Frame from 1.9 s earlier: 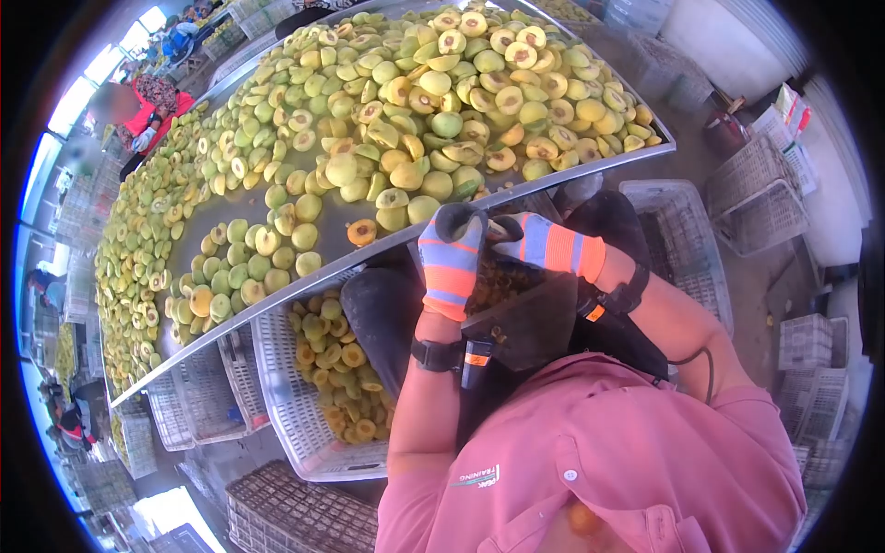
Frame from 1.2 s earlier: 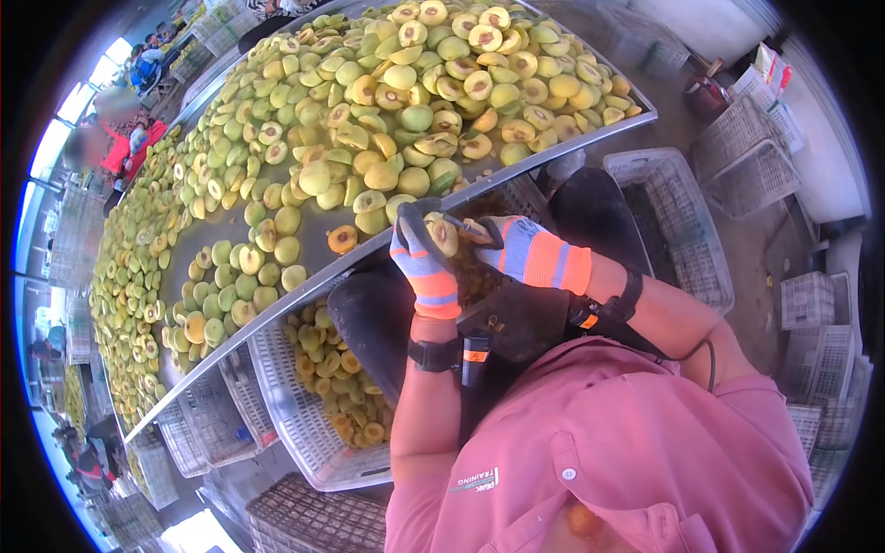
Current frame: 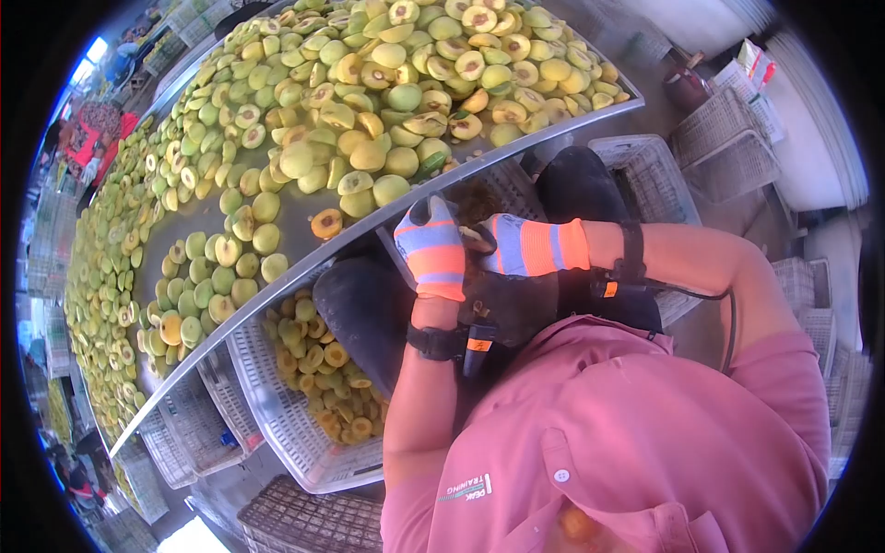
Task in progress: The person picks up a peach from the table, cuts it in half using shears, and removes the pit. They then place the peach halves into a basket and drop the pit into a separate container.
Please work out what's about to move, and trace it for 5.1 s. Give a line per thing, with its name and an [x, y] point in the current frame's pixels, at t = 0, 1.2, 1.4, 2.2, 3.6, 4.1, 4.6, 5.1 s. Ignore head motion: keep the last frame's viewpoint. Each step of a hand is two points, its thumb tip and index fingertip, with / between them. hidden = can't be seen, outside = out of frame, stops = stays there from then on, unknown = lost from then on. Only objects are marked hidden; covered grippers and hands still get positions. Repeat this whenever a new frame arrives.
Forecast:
wooden-handled pitting tool: [470, 235] [488, 224] [494, 220] [499, 223] [517, 218] [572, 256] [546, 242] [504, 197]
yellow-green peach half: hidden [477, 209] [481, 206] [496, 212] [499, 191] [554, 240] [532, 221] [370, 262]
left hand: [437, 200]/[449, 208] [453, 180]/[472, 189] [462, 186]/[476, 192] [484, 187]/[493, 194] [511, 186]/[512, 180] [555, 239]/[565, 215] [525, 206]/[528, 206] [395, 252]/[354, 237]
right hand: [485, 262]/[484, 261] [502, 246]/[498, 234] [498, 248]/[504, 254] [516, 247]/[511, 245] [522, 243]/[532, 253] [593, 275]/[582, 288] [566, 261]/[556, 273] [496, 207]/[498, 212]

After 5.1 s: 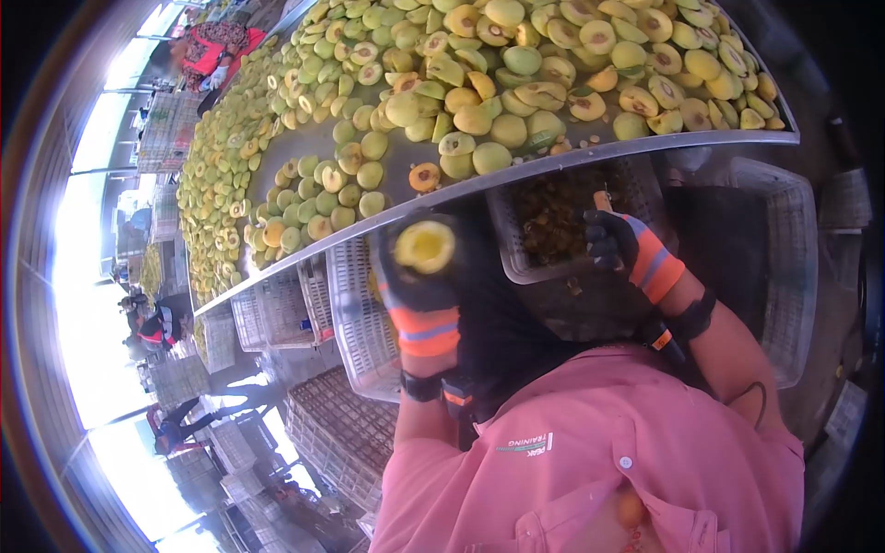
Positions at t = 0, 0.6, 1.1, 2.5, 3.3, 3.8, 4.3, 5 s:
wooden-handled pitting tool: [603, 202] [594, 231] [597, 232] [598, 192] [576, 216] [587, 235] [571, 252] [576, 228]
yellow peach half: hidden hidden hidden [574, 190] [570, 204] [573, 220] hidden hidden
left hand: [451, 243]/[416, 220] [422, 340]/[422, 340] [437, 325]/[436, 320] [566, 191]/[558, 159] [559, 174]/[567, 171] [594, 202]/[590, 205] [386, 257]/[356, 240] [474, 129]/[473, 128]
right hand: [592, 210]/[591, 217] [594, 261]/[582, 251] [597, 266]/[582, 254] [580, 202]/[572, 209] [571, 241]/[567, 235] [596, 276]/[578, 272] [577, 275]/[582, 267] [575, 255]/[567, 247]

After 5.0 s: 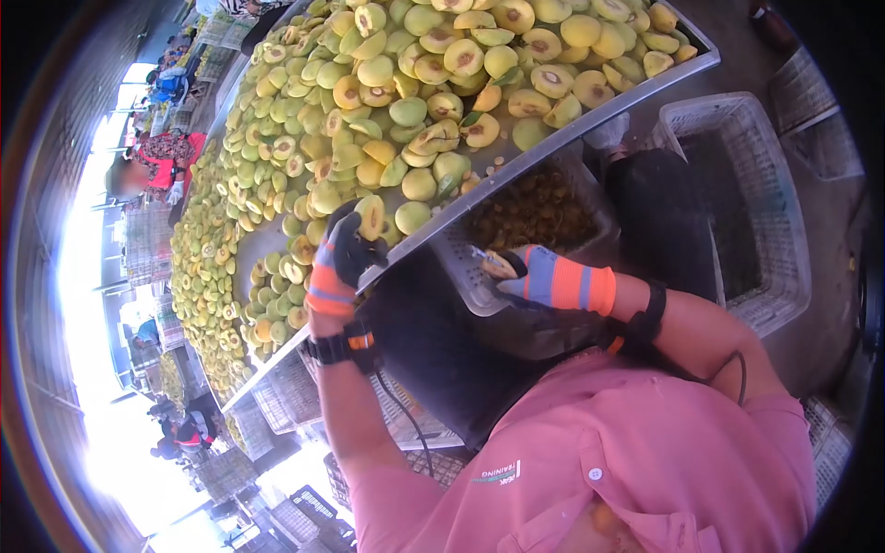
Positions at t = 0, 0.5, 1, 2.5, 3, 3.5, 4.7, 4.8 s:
wooden-handled pitting tool: [495, 263] [498, 236] [495, 236] [501, 236] [506, 262] [507, 260] [528, 303] [526, 308]
yellow-green peach half: [369, 217] [462, 233] [468, 233] [476, 230] [474, 248] [490, 247] [509, 286] [506, 290]
left hand: [362, 217]/[368, 210] [491, 246]/[450, 218] [491, 231]/[450, 206] [466, 222]/[466, 211] [475, 233]/[475, 214] [470, 228]/[483, 227] [504, 274]/[522, 276] [498, 273]/[520, 277]
right hand: [499, 290]/[494, 282] [500, 262]/[495, 253] [497, 258]/[504, 245] [502, 262]/[495, 248] [512, 286]/[513, 285] [519, 284]/[528, 273] [550, 335]/[540, 347] [544, 333]/[536, 345]

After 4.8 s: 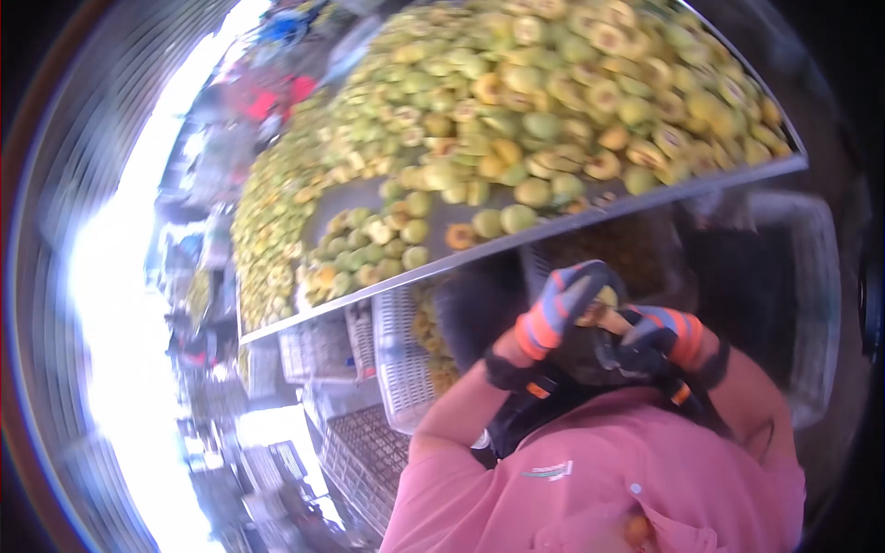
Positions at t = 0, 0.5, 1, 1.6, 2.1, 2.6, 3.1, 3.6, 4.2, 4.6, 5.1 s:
wooden-handled pitting tool: [613, 322] [605, 282] [611, 267] [604, 268] [607, 259] [606, 259] [613, 248] [613, 249] [601, 269] [600, 267] [626, 239]
yellow-green peach half: [600, 303] [580, 300] [410, 339] hidden hidden hidden hidden hidden hidden hidden hidden
yellow-green peach half: [517, 218] [517, 218] [517, 218] [533, 226] [551, 235] [582, 240] [577, 261] [570, 253] [582, 256] [578, 255] [599, 236]
left hand: [604, 283]/[614, 296] [578, 264]/[583, 276] [422, 335]/[407, 325] [531, 211]/[512, 192] [558, 230]/[558, 214] [564, 225]/[580, 213] [591, 276]/[568, 218] [587, 265]/[556, 219] [577, 241]/[579, 231] [573, 236]/[571, 226] [605, 258]/[601, 230]
right hand: [623, 347]/[610, 358] [618, 308]/[602, 308] [597, 282]/[603, 293] [597, 291]/[593, 287] [602, 287]/[594, 277] [601, 281]/[593, 269] [597, 265]/[593, 254] [604, 266]/[601, 251] [596, 290]/[598, 283] [595, 290]/[589, 275] [608, 279]/[604, 262]

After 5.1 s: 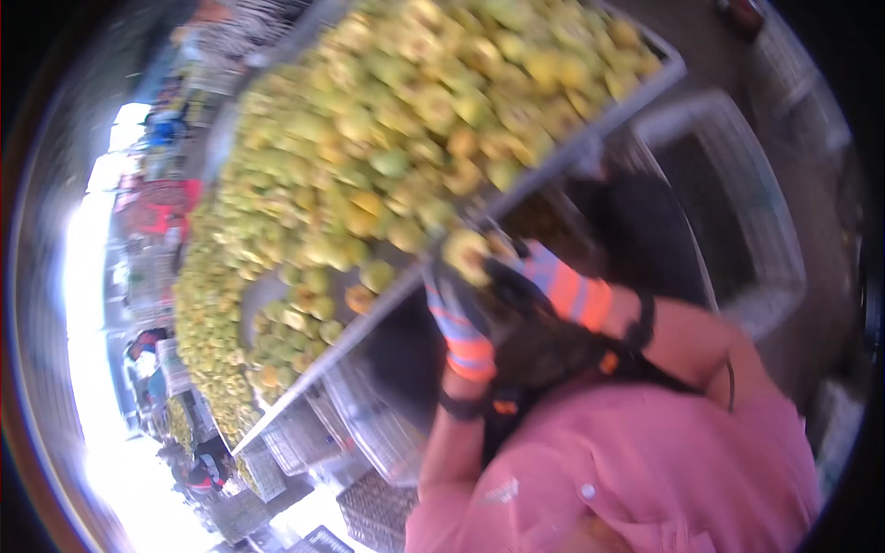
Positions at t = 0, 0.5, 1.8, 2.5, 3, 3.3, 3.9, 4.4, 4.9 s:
wooden-handled pitting tool: [499, 245] [493, 270] [490, 272] [490, 275] [496, 284] [496, 287] [497, 285] [497, 310] [506, 313]
yellow-green peach half: [467, 257] [472, 298] [462, 266] [455, 270] [468, 272] [464, 277] [465, 286] [466, 294] [476, 307]
left hand: [481, 277]/[463, 253] [466, 305]/[459, 270] [455, 270]/[450, 246] [448, 271]/[444, 249] [467, 275]/[459, 254] [469, 269]/[471, 256] [472, 260]/[474, 254] [479, 290]/[485, 275] [486, 282]/[487, 276]
right hand: [495, 293]/[486, 278] [491, 307]/[477, 287] [489, 300]/[475, 282] [488, 302]/[476, 286] [494, 309]/[478, 300] [499, 311]/[503, 310] [497, 310]/[491, 296] [506, 338]/[508, 343] [512, 347]/[517, 338]

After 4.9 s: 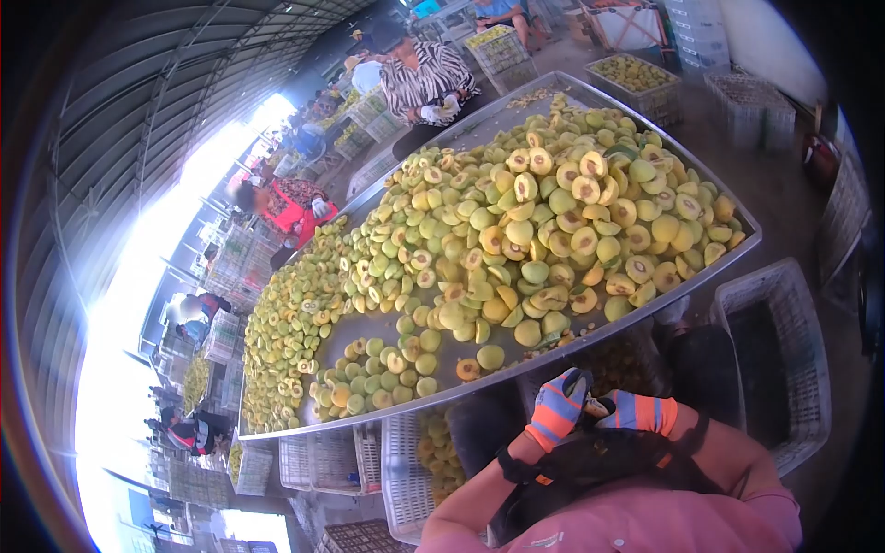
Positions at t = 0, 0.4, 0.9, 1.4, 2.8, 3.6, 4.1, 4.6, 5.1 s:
wooden-handled pitting tool: [595, 406] [607, 417] [591, 405] [593, 380] [608, 353] [602, 356] [589, 375] [585, 391] [588, 398]
yellow-green peach half: hidden hidden hidden hidden [580, 358] [580, 371] [576, 400] [567, 387] [569, 383]
left hand: [585, 383]/[587, 379] [597, 396]/[605, 387] [560, 391]/[546, 383] [461, 396]/[433, 380] [579, 382]/[583, 361] [553, 364]/[571, 356] [582, 401]/[585, 381] [566, 371]/[574, 362] [576, 371]/[583, 367]
right hand: [592, 431]/[594, 429] [607, 439]/[594, 439] [592, 412]/[590, 427] [587, 386]/[580, 398] [597, 379]/[594, 355] [598, 372]/[587, 375] [590, 385]/[578, 369] [581, 405]/[581, 402] [582, 422]/[578, 417]

